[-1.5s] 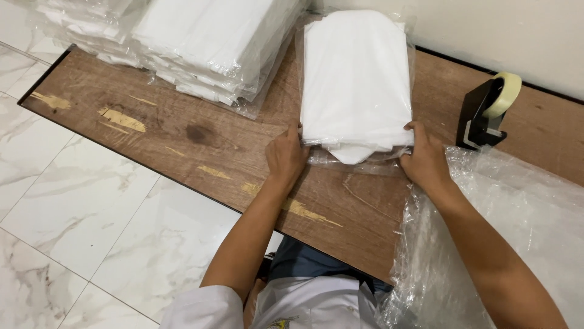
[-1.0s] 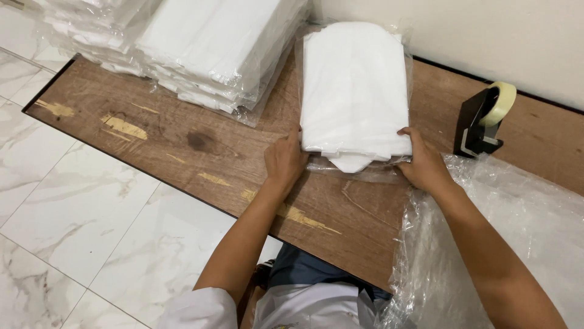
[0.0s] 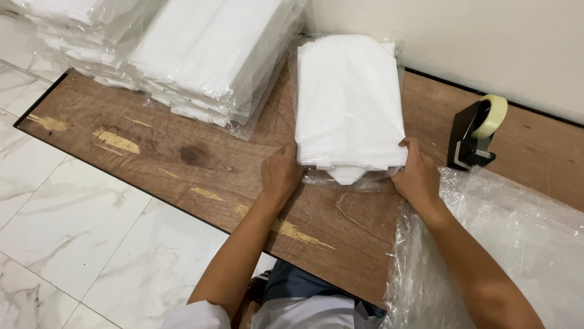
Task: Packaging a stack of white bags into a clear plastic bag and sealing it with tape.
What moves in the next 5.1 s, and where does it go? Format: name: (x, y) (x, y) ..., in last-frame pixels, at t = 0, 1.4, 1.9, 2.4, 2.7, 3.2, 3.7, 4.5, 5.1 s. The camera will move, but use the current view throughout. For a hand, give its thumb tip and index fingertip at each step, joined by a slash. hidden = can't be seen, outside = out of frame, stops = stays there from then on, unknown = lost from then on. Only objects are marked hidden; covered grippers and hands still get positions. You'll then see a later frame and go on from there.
clear plastic bag of white bags: (349, 110) (346, 119) (344, 126) (343, 129) (344, 128) (347, 124) (350, 117) (351, 114) (354, 109)
left hand: (296, 163)/(294, 152) (274, 201)/(279, 186) (274, 213)/(275, 209) (281, 222)/(282, 210) (312, 233)/(311, 206) (306, 190)/(290, 176) (309, 180)/(301, 179) (312, 183)/(314, 179) (324, 193)/(329, 178)
right hand: (395, 171)/(401, 148) (436, 205)/(430, 181) (432, 209)/(433, 206) (428, 231)/(423, 214) (385, 247)/(377, 221) (372, 211)/(368, 196) (367, 210)/(372, 189) (358, 208)/(370, 197) (358, 205)/(372, 197)

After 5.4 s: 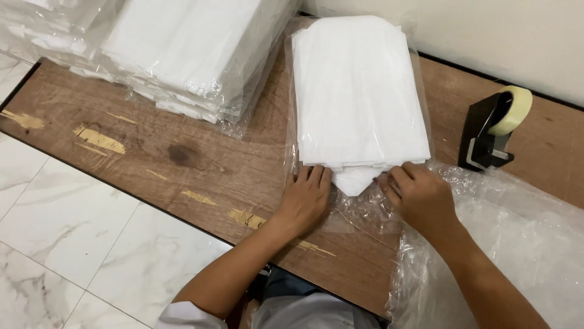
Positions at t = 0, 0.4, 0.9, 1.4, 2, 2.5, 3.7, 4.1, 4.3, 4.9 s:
left hand: (322, 189)/(327, 170) (319, 200)/(321, 171) (331, 200)/(331, 182) (337, 196)/(335, 187) (334, 212)/(340, 206) (338, 221)/(344, 193) (311, 185)/(289, 183) (298, 163)/(276, 176) (296, 160)/(277, 175) (297, 161)/(271, 177)
right hand: (380, 185)/(392, 179) (377, 187)/(383, 178) (373, 190)/(384, 185) (377, 236)/(372, 203) (373, 235)/(375, 225) (377, 194)/(373, 184) (384, 155)/(391, 156) (423, 207)/(424, 166) (416, 211)/(418, 181) (431, 164)/(430, 162)

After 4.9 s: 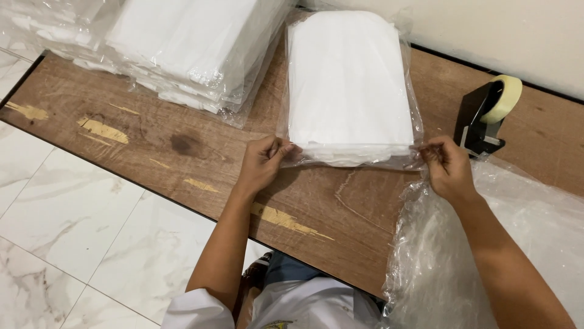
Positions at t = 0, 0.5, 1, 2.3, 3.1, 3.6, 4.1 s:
left hand: (296, 146)/(271, 162) (299, 136)/(278, 155) (295, 126)/(275, 142) (292, 120)/(280, 129) stops
right hand: (424, 151)/(424, 149) (415, 134)/(411, 136) (411, 132)/(408, 134) (400, 130)/(404, 132) (501, 132)/(498, 135) (497, 126)/(496, 133) (496, 121)/(493, 128)

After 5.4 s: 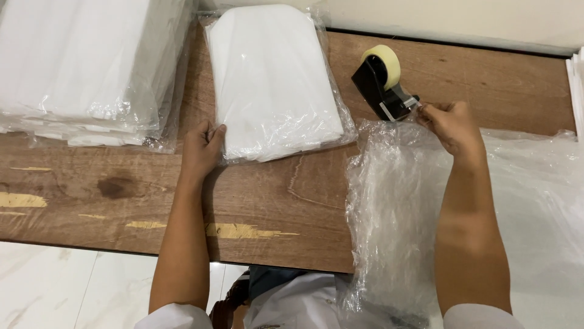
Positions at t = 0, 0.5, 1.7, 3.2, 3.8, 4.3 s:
clear plastic bag of white bags: (274, 83) (272, 83) (256, 87) stops
piece of clear tape: (416, 107) (428, 109) (270, 118) (279, 97) hidden hidden
left hand: (223, 127)/(210, 143) (221, 127)/(206, 143) (217, 127)/(208, 143) (217, 128)/(207, 143) (216, 128)/(205, 143) (214, 128)/(198, 143)
right hand: (418, 106)/(415, 110) (432, 100)/(439, 117) (274, 125)/(267, 115) (276, 103)/(291, 88) (261, 113)/(280, 75) (404, 67)/(405, 63)

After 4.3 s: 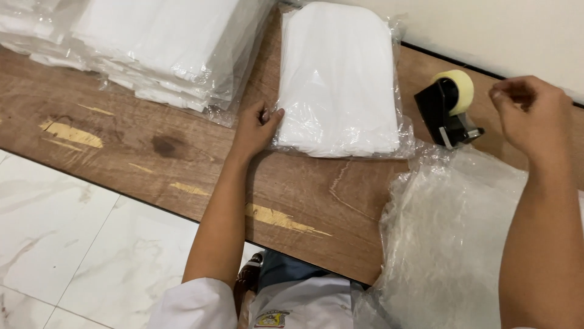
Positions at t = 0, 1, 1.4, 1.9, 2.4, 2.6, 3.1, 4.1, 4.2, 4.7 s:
piece of clear tape: hidden hidden hidden (486, 134) (481, 141) (505, 138) (470, 130) (387, 118) (388, 117) (394, 117)
left hand: (282, 112)/(263, 123) (280, 110)/(264, 121) (280, 111)/(264, 120) (281, 110)/(266, 120) (284, 111)/(271, 121) (283, 110)/(273, 121) (335, 107)/(325, 101) (381, 123)/(381, 120) (383, 123)/(379, 119) (388, 118)/(383, 110)
right hand: (491, 96)/(493, 93) (474, 110)/(471, 117) (476, 119)/(476, 123) (493, 134)/(489, 138) (482, 144)/(485, 143) (503, 137)/(508, 134) (466, 150)/(464, 136) (388, 125)/(394, 104) (388, 124)/(394, 102) (389, 120)/(410, 94)

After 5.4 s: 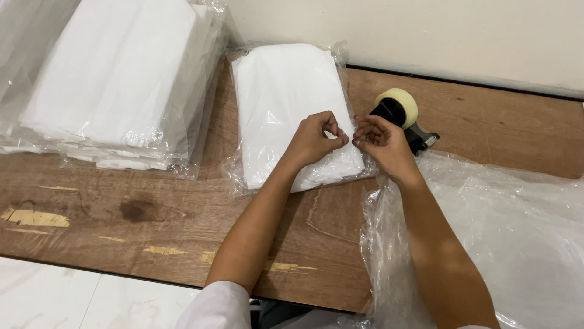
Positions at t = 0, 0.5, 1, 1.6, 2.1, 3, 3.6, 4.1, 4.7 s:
clear plastic bag of white bags: (293, 117) (292, 116) (292, 117) (292, 117) (294, 117) (295, 116) (296, 115) (294, 118) (299, 128)
piece of clear tape: hidden hidden hidden hidden hidden (423, 126) (441, 141) (454, 141) (428, 166)
left hand: (341, 143)/(337, 136) (330, 140)/(328, 136) (331, 140)/(331, 136) (333, 141)/(338, 131) (340, 144)/(339, 131) (340, 144)/(339, 131) (340, 143)/(339, 131) (340, 143)/(339, 131) (429, 179)/(423, 140)
right hand: (353, 144)/(356, 118) (345, 143)/(347, 120) (344, 145)/(359, 119) (348, 142)/(364, 119) (429, 132)/(429, 128) (427, 126)/(429, 135) (441, 139)/(439, 144) (452, 142)/(453, 142) (440, 174)/(430, 159)

